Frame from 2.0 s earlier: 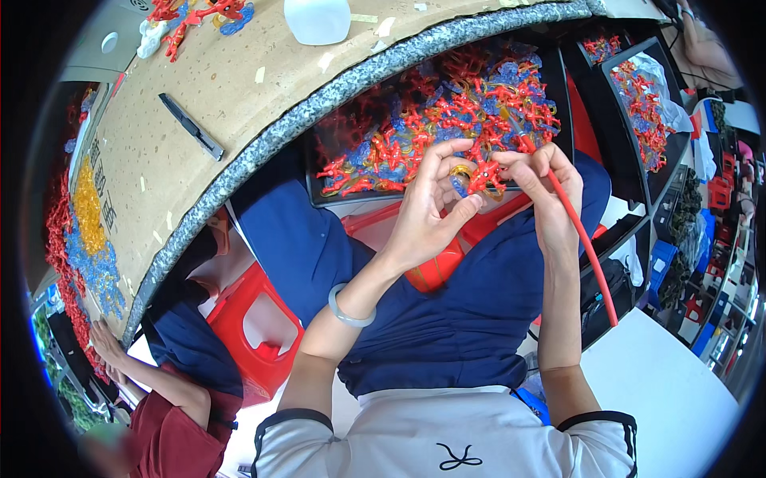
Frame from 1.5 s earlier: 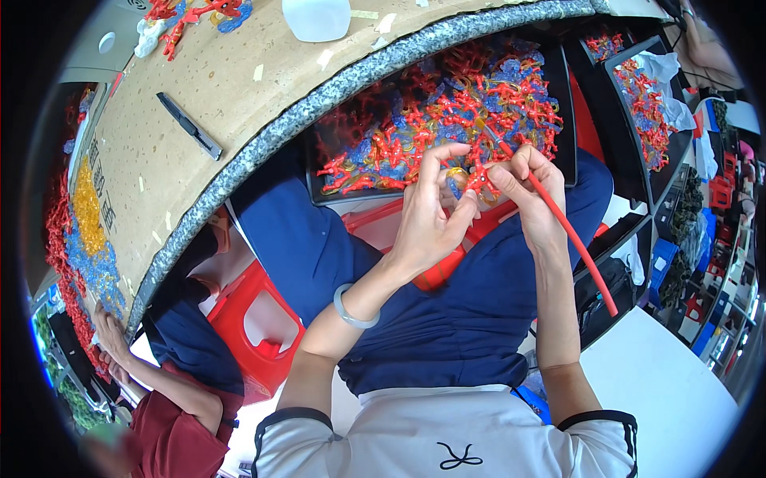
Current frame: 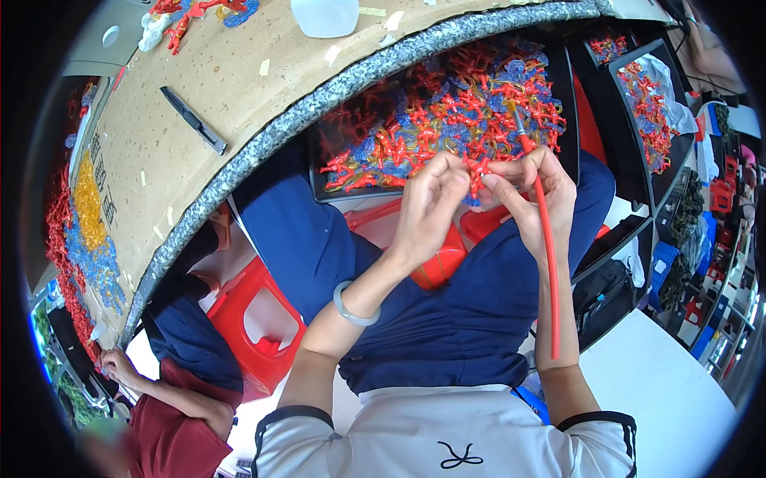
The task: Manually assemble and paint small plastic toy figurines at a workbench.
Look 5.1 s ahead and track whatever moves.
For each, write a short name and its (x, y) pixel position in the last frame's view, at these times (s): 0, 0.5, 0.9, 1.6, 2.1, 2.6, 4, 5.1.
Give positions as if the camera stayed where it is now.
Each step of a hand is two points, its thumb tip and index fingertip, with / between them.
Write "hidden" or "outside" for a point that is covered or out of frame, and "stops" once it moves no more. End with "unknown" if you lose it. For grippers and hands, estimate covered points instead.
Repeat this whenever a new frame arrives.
red-handled paintbrush: (545, 215) (547, 215) (548, 208) (547, 203) (554, 218) (588, 217) (538, 229) (543, 252)
red figurine with blue base: (475, 184) (474, 188) (482, 186) (492, 196) (490, 194) hidden hidden hidden
left hand: (466, 175)/(468, 168) (453, 164)/(464, 175) (460, 168)/(463, 170) (468, 210)/(472, 166) (463, 210)/(466, 167) unknown
right hand: (494, 176)/(524, 182) (492, 177)/(524, 184) (499, 175)/(532, 186) (521, 178)/(534, 194) (514, 179)/(519, 173) (575, 176)/(585, 192) (523, 191)/(533, 209) (494, 216)/(520, 224)

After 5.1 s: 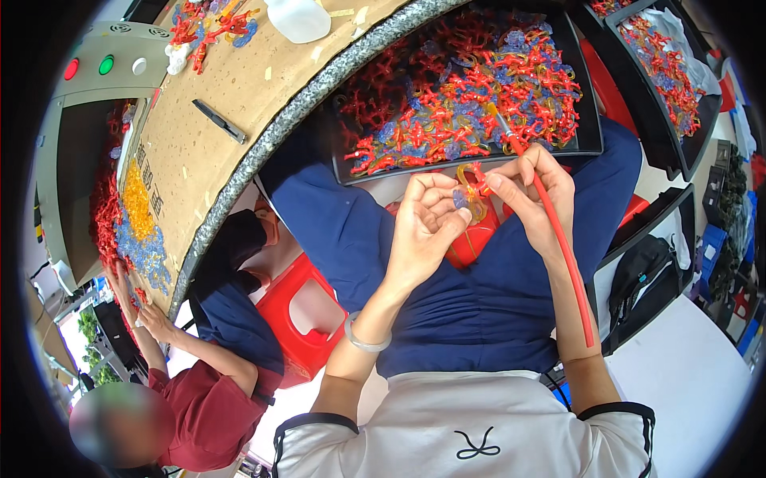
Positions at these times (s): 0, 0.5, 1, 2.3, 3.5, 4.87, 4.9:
red-handled paintbrush: (551, 212) (580, 199) (580, 214) (591, 227) (596, 207) (547, 203) (547, 202)
red figurine with blue base: (473, 191) (452, 185) (453, 185) (470, 198) (463, 191) (473, 207) (474, 207)
left hand: (464, 214)/(453, 183) (461, 207)/(447, 184) (462, 217)/(442, 194) (473, 226)/(457, 206) (455, 211)/(451, 195) (443, 181)/(458, 189) (443, 181)/(457, 189)
right hand: (495, 177)/(523, 184) (579, 200)/(534, 173) (521, 211)/(520, 191) (526, 223)/(526, 208) (555, 209)/(538, 197) (497, 186)/(525, 184) (498, 185)/(525, 183)

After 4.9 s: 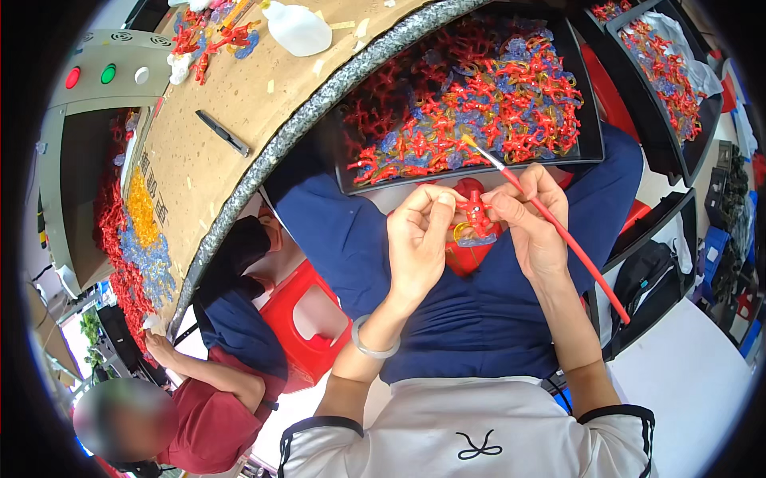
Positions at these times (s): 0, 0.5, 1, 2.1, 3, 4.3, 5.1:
red-handled paintbrush: (547, 214) (547, 218) (549, 222) (575, 191) (556, 224) (628, 214) (588, 213)
red figurine with blue base: (475, 219) (469, 218) (471, 208) (470, 206) (466, 211) (564, 172) hidden
left hand: (444, 193)/(458, 201) (443, 191)/(463, 199) (467, 220)/(472, 196) (474, 228)/(441, 189) (460, 231)/(445, 193) (460, 205)/(456, 180) (423, 110)/(403, 88)
right hand: (498, 197)/(525, 195) (491, 197)/(520, 193) (496, 196)/(525, 195) (548, 171)/(531, 156) (503, 195)/(514, 186) (582, 150)/(611, 172) (557, 171)/(575, 193)

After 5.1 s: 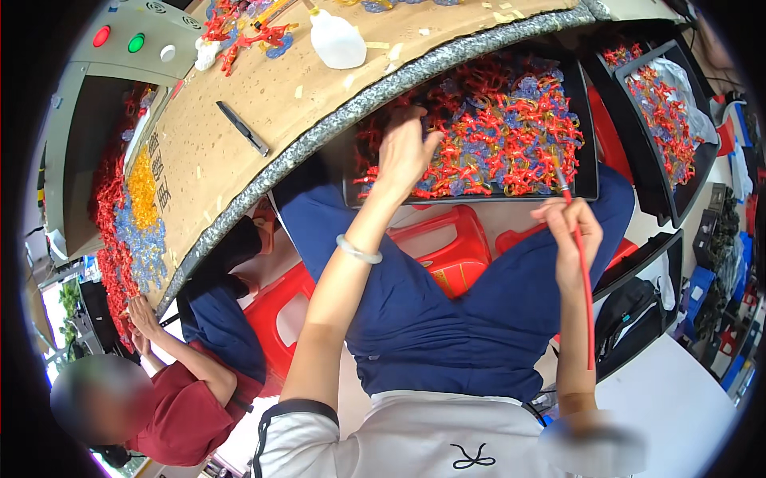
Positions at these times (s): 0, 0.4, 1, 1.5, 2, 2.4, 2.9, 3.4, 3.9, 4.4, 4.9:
red-handled paintbrush: (580, 249) (556, 232) (529, 202) (595, 195) (595, 189) (573, 198) (579, 204) (582, 207) (590, 200) (612, 193) (549, 206)
red figurine with blue base: hidden hidden (478, 148) (479, 153) (482, 168) (476, 168) (474, 168) (473, 164) (481, 165) (477, 166) (480, 172)
left hand: (435, 135)/(420, 111) (430, 134)/(421, 115) (471, 170)/(458, 145) (468, 167)/(472, 154) (466, 172)/(466, 164) (471, 181)/(466, 167) (469, 183)/(466, 166) (469, 181)/(464, 165) (474, 186)/(463, 173) (471, 191)/(465, 167) (469, 191)/(472, 167)
right hand: (555, 208)/(570, 230) (520, 176)/(536, 196) (493, 152)/(519, 161) (570, 151)/(554, 123) (535, 179)/(530, 174) (532, 174)/(522, 172) (537, 173)/(528, 167) (525, 177)/(525, 171) (522, 178)/(520, 177) (574, 170)/(560, 160) (496, 176)/(503, 152)

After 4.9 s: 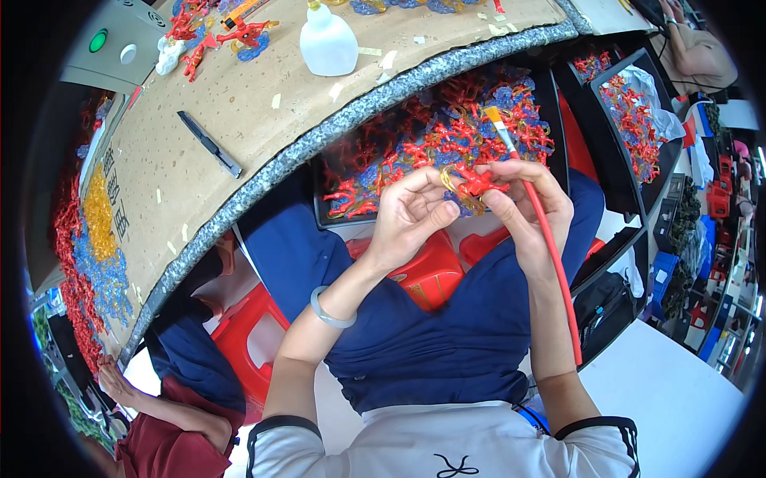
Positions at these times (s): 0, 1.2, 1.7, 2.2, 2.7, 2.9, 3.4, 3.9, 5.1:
red-handled paintbrush: (542, 221) (542, 230) (544, 221) (540, 232) (538, 238) (540, 235) (539, 225) (580, 214) (534, 238)
red figurine with blue base: (470, 189) (464, 192) (465, 194) (467, 198) (462, 197) (462, 196) (461, 196) (453, 214) (453, 205)
left hand: (460, 209)/(460, 183) (452, 192)/(468, 193) (442, 183)/(466, 194) (465, 203)/(468, 194) (450, 193)/(460, 195) (449, 191)/(461, 194) (445, 185)/(457, 191) (443, 197)/(452, 212) (443, 177)/(455, 191)
right hand: (488, 193)/(496, 168) (492, 189)/(492, 182) (490, 180)/(486, 179) (489, 179)/(485, 173) (486, 190)/(511, 198) (487, 188)/(514, 198) (498, 178)/(502, 174) (518, 189)/(512, 186) (480, 194)/(495, 196)

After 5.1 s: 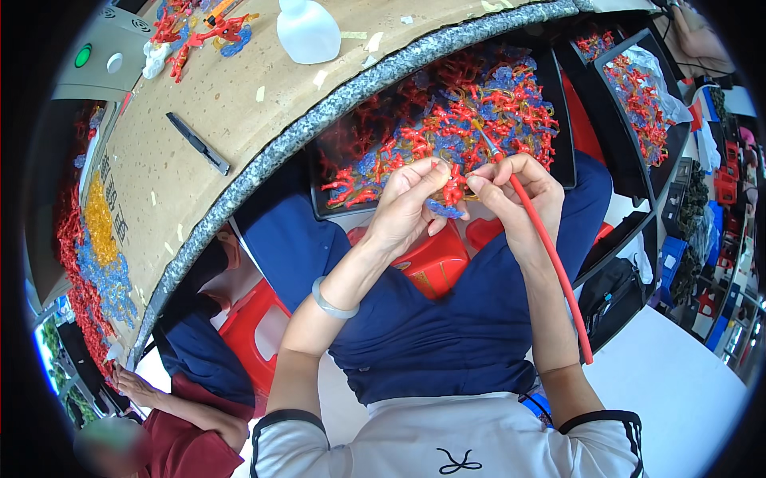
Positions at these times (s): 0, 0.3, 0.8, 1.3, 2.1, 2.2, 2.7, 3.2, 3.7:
red-handled paintbrush: (537, 225) (538, 224) (541, 218) (556, 202) (558, 198) (557, 196) (564, 199) (590, 196) (574, 213)
red figurine with blue base: (451, 191) (454, 189) (463, 178) (474, 193) (482, 193) (481, 196) (476, 185) (458, 197) (459, 183)
left hand: (441, 162)/(454, 177) (442, 163)/(455, 176) (468, 199)/(460, 159) (475, 216)/(460, 155) (477, 222)/(470, 163) (478, 221)/(478, 173) (475, 211)/(474, 161) (456, 206)/(461, 181) (454, 195)/(458, 175)
right hand: (480, 179)/(495, 181) (480, 184)/(498, 186) (494, 188)/(514, 193) (494, 171)/(519, 172) (498, 172)/(524, 179) (499, 172)/(526, 178) (521, 159)/(512, 151) (527, 189)/(519, 188) (530, 183)/(525, 173)

